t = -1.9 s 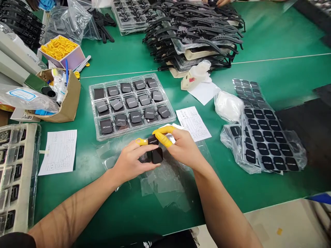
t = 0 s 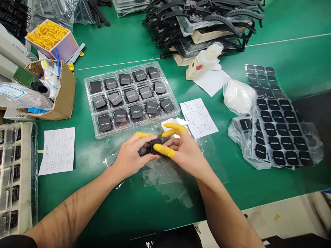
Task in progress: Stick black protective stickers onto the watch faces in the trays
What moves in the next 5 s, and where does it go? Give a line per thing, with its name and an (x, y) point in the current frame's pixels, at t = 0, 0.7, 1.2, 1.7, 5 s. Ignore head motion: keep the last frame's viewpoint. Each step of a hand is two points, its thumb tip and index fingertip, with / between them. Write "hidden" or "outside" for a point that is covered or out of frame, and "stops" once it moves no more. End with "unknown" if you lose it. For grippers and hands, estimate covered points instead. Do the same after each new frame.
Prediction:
black square watch body: (156, 147) (154, 151) (153, 145) (163, 112) hidden
black protective sticker: (156, 145) (154, 149) (154, 144) (163, 111) hidden
left hand: (159, 157)/(157, 139) (159, 158)/(158, 143) (152, 150)/(154, 137) (155, 149)/(164, 140) (86, 102)/(82, 99)
right hand: (151, 150)/(161, 130) (151, 142)/(156, 127) (149, 145)/(152, 129) (165, 108)/(162, 104) (172, 83)/(169, 81)

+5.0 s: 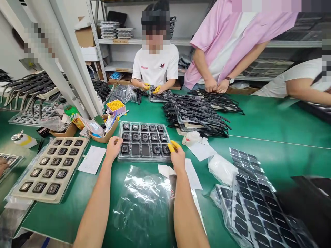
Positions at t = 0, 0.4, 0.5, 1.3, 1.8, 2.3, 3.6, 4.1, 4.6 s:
left hand: (122, 137)/(119, 135) (122, 139)/(115, 134) (122, 139)/(118, 137) (120, 139)/(120, 139) (120, 139)/(121, 139) (120, 139)/(122, 140) (123, 143)/(124, 142) (123, 143)/(123, 142) (121, 141)/(122, 140)

